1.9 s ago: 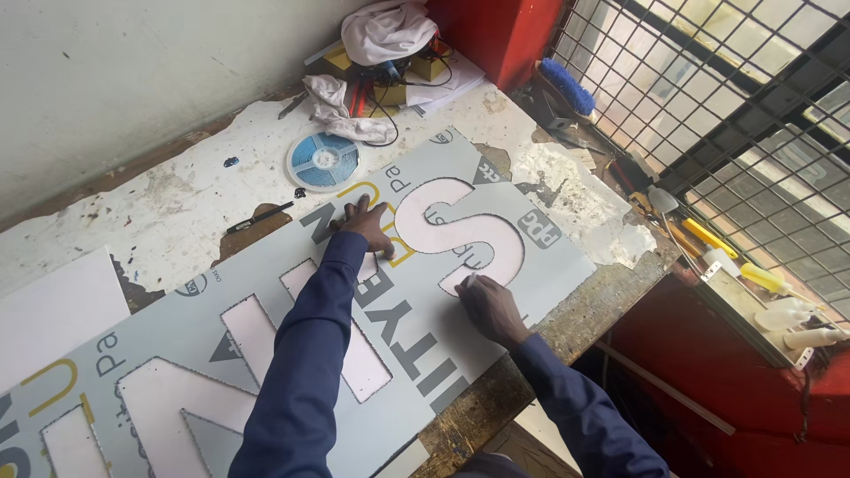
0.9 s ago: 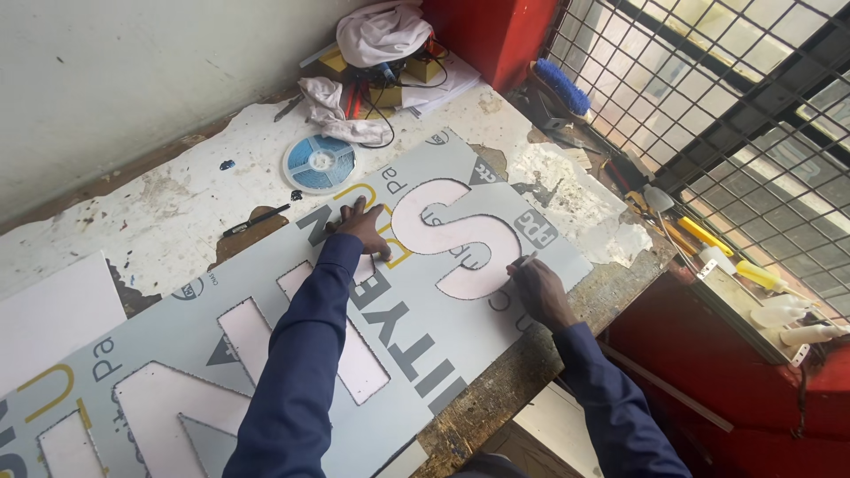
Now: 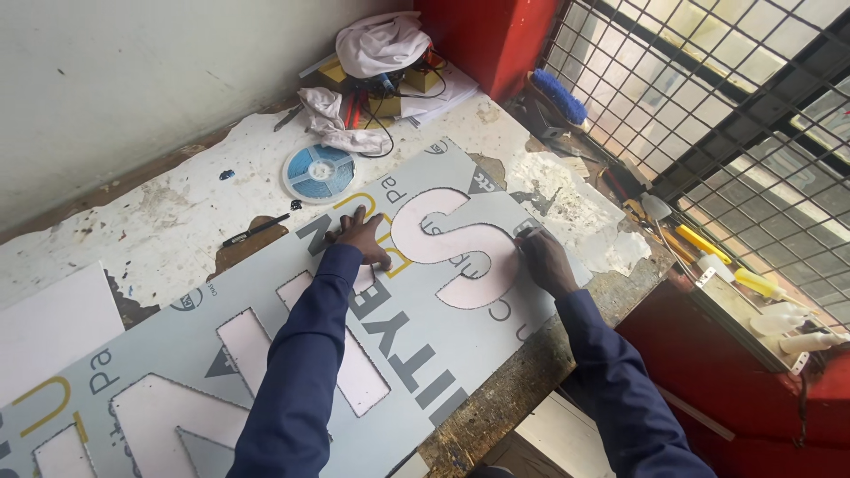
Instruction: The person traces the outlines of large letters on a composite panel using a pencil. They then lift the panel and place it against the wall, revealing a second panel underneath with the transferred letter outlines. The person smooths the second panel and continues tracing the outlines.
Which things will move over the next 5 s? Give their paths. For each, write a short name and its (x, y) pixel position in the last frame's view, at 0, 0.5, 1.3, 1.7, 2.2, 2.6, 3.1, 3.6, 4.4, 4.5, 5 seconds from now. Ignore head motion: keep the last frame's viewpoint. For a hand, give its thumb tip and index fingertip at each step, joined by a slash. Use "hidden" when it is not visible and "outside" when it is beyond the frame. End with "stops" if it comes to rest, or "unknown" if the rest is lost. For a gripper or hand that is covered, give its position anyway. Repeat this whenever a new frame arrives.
thin grey pencil: (527, 234) (506, 214) (527, 237) (509, 217) (458, 209) (420, 217) (433, 197) (436, 211) (423, 208) (423, 206) (426, 193)
left hand: (390, 269)/(381, 216) (390, 268)/(382, 216) (388, 268)/(379, 216) (387, 269)/(379, 216) (388, 271)/(379, 219) (388, 270)/(379, 217) (387, 269)/(376, 217) (385, 267)/(376, 217) (383, 253)/(379, 224) stops
right hand: (517, 241)/(517, 241) (495, 219)/(501, 223) (517, 242)/(523, 255) (498, 222)/(505, 230) (447, 220)/(452, 222) (417, 229)/(414, 228) (413, 208)/(415, 215) (431, 227)/(430, 229) (419, 227)/(414, 224) (418, 223)/(413, 220) (418, 208)/(417, 208)

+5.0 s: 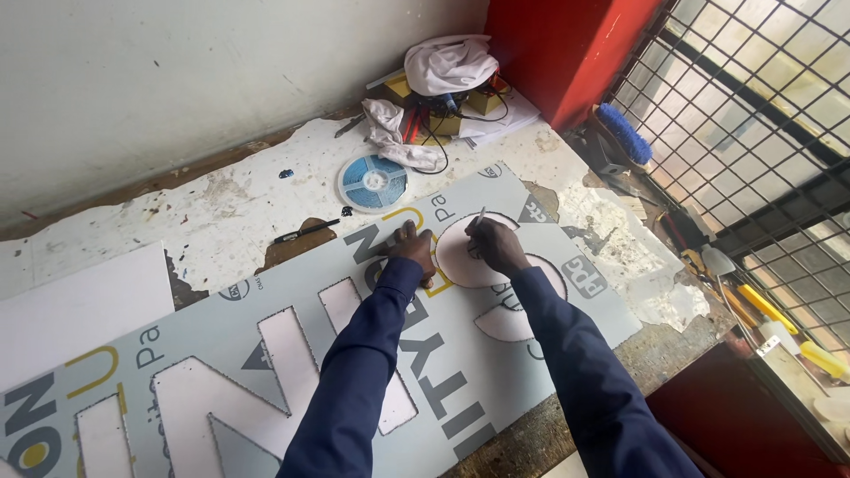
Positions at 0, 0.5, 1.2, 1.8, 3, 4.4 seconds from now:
thin grey pencil: (479, 218) (490, 215) (509, 221) (503, 219) (485, 237) (530, 215)
right hand: (470, 231)/(468, 231) (476, 225)/(477, 231) (493, 236)/(495, 237) (489, 231)/(492, 239) (480, 256)/(476, 255) (521, 227)/(521, 226)

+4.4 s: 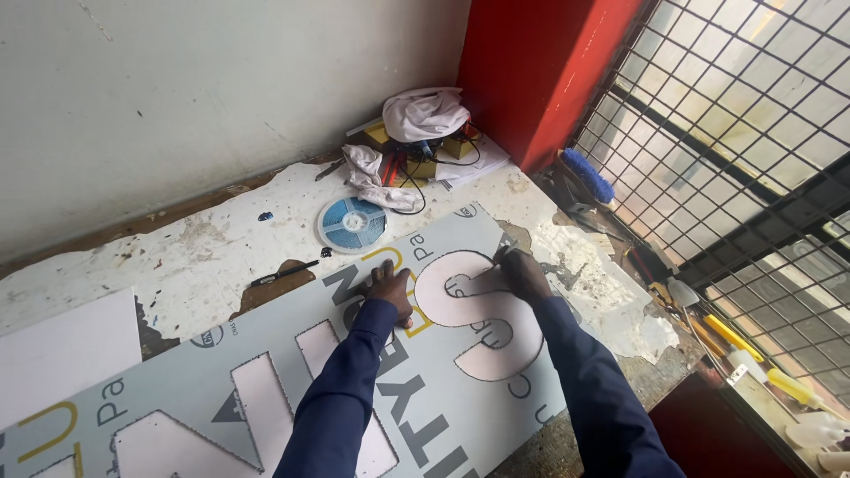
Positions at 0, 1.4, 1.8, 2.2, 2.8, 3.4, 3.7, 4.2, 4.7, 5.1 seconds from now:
thin grey pencil: (506, 251) (503, 248) (497, 242) (488, 236) (470, 234) (424, 280) (446, 291) (501, 297) (529, 316) (517, 333)
right hand: (498, 262)/(499, 262) (496, 262)/(494, 257) (487, 255)/(486, 251) (480, 250)/(478, 248) (464, 249)/(459, 247) (416, 298)/(419, 294) (443, 316)/(442, 315) (493, 313)/(489, 314) (516, 323)/(519, 328) (501, 340)/(507, 348)

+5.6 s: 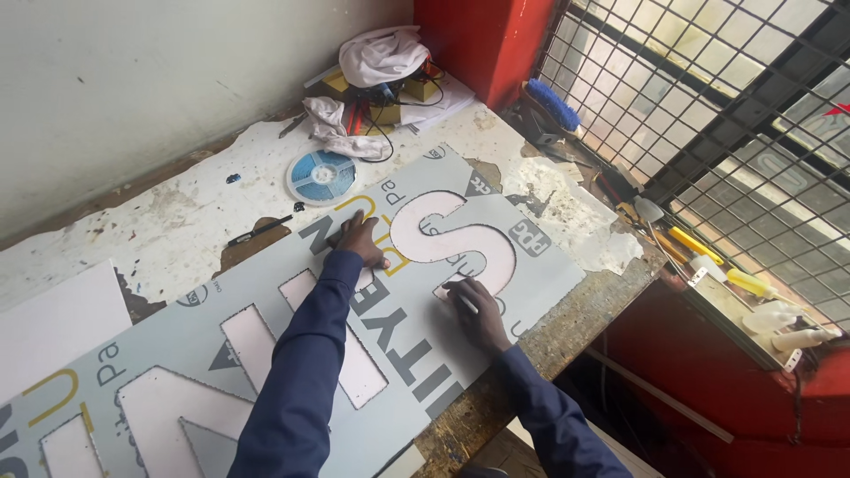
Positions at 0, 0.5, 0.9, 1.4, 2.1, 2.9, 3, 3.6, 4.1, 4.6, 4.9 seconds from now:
thin grey pencil: (464, 300) (467, 297) (463, 312) (452, 320) (448, 318) (452, 314) (453, 314) (453, 315) (458, 317) (463, 247) (460, 257)
left hand: (389, 265)/(376, 219) (392, 260)/(384, 250) (400, 278)/(381, 252) (385, 334)/(366, 284) (378, 331)/(352, 285) (378, 323)/(351, 288) (379, 322)/(352, 289) (374, 320)/(352, 293) (376, 322)/(354, 296) (377, 312)/(356, 289) (376, 313)/(355, 290)
right hand: (451, 295)/(442, 287) (454, 290)/(452, 283) (451, 294)/(445, 282) (449, 299)/(441, 291) (442, 298)/(438, 294) (446, 295)/(442, 284) (447, 296)/(444, 285) (449, 297)/(443, 288) (454, 304)/(446, 291) (455, 239)/(448, 229) (461, 267)/(449, 231)

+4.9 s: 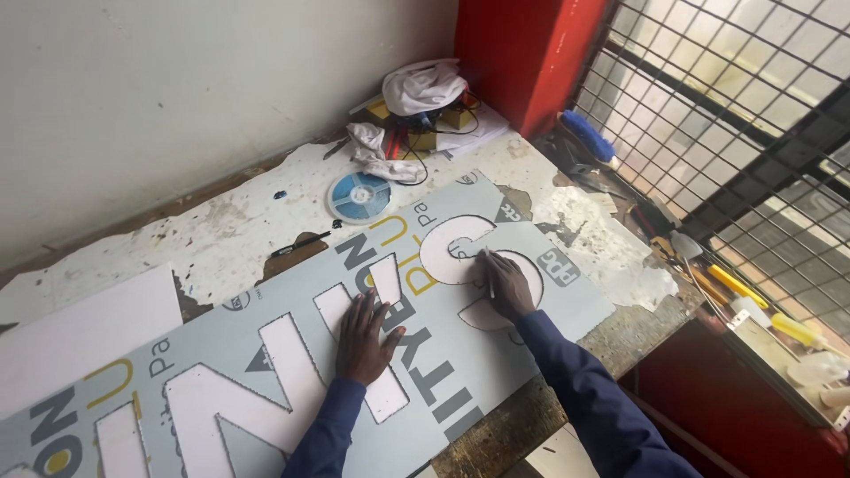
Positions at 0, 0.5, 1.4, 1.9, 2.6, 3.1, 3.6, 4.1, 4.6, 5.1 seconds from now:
thin grey pencil: (490, 279) (466, 313) (320, 453) (318, 450) outside outside outside outside outside outside
left hand: (406, 328)/(388, 305) (397, 329)/(383, 306) (183, 477)/(168, 425) (127, 477)/(111, 438) outside outside outside outside outside outside
right hand: (491, 289)/(480, 254) (459, 312)/(448, 292) (304, 447)/(303, 420) (322, 437)/(308, 410) outside outside/(141, 473) outside outside outside outside

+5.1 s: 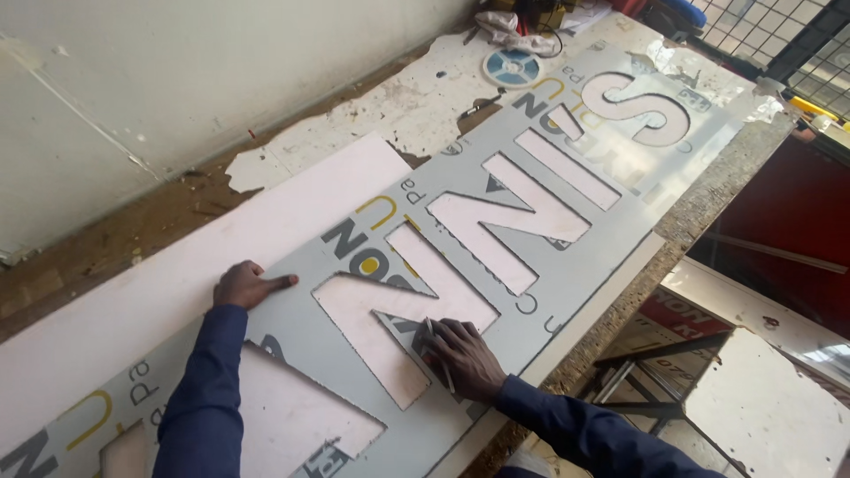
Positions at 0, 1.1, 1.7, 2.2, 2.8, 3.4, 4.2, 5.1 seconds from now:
thin grey pencil: (442, 360) (446, 358) (447, 360) (444, 370) (397, 452) (390, 460) outside outside
left hand: (298, 279)/(262, 273) (301, 276)/(267, 275) (313, 338)/(291, 294) (301, 404)/(270, 359) outside/(183, 436) outside/(189, 443) outside/(167, 468) outside
right hand: (429, 360)/(422, 334) (428, 352)/(428, 336) (428, 353)/(426, 338) (431, 359)/(428, 350) (390, 448)/(378, 430) (373, 453)/(365, 436) outside/(269, 457) outside

